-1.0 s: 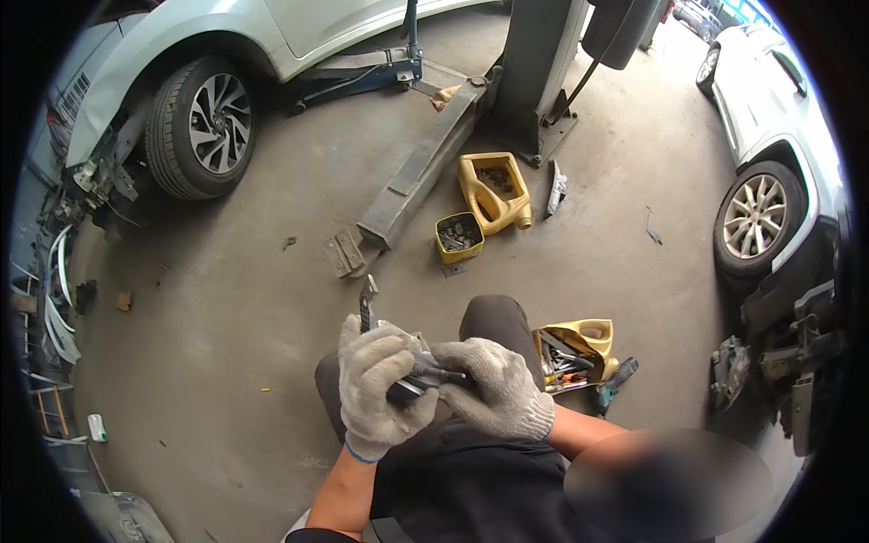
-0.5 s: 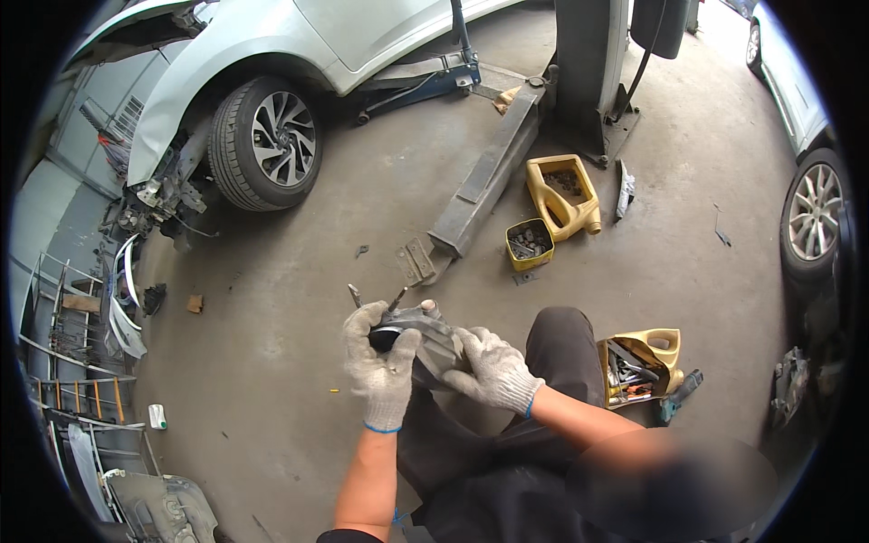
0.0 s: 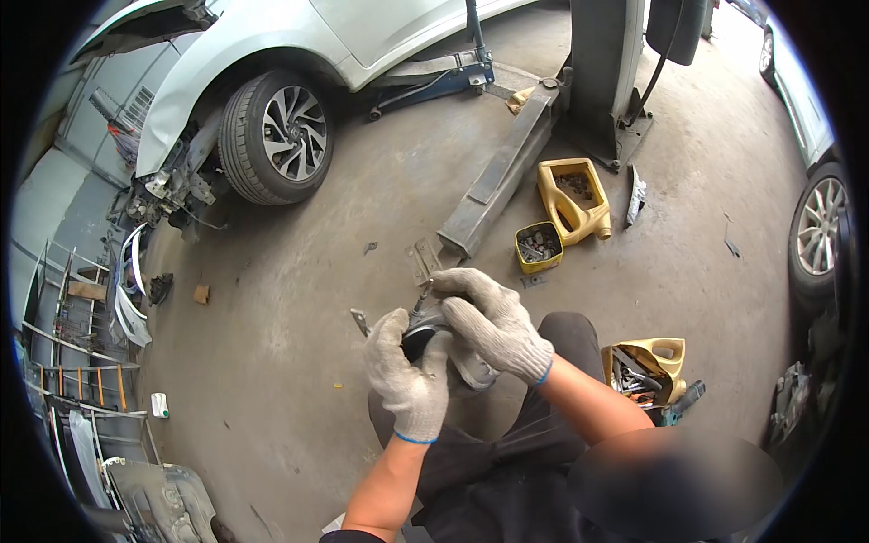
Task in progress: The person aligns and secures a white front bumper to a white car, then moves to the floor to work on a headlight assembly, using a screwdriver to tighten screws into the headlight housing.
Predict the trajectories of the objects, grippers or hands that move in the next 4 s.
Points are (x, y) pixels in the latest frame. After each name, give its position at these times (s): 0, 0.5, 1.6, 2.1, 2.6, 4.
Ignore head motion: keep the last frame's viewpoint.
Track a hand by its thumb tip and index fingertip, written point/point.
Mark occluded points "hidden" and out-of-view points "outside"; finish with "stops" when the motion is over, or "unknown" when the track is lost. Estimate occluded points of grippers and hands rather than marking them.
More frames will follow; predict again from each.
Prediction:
small black and grey headlight assembly: (443, 350) (467, 375) (459, 380) (439, 379) (436, 379) (436, 393)
left hand: (441, 336)/(403, 316) (462, 368)/(438, 335) (434, 341)/(452, 325) (400, 347)/(427, 332) (399, 345)/(422, 332) (427, 349)/(436, 319)
right hand: (446, 316)/(441, 287) (443, 325)/(436, 327) (455, 326)/(440, 292) (453, 331)/(443, 316) (451, 331)/(442, 316) (425, 330)/(438, 320)

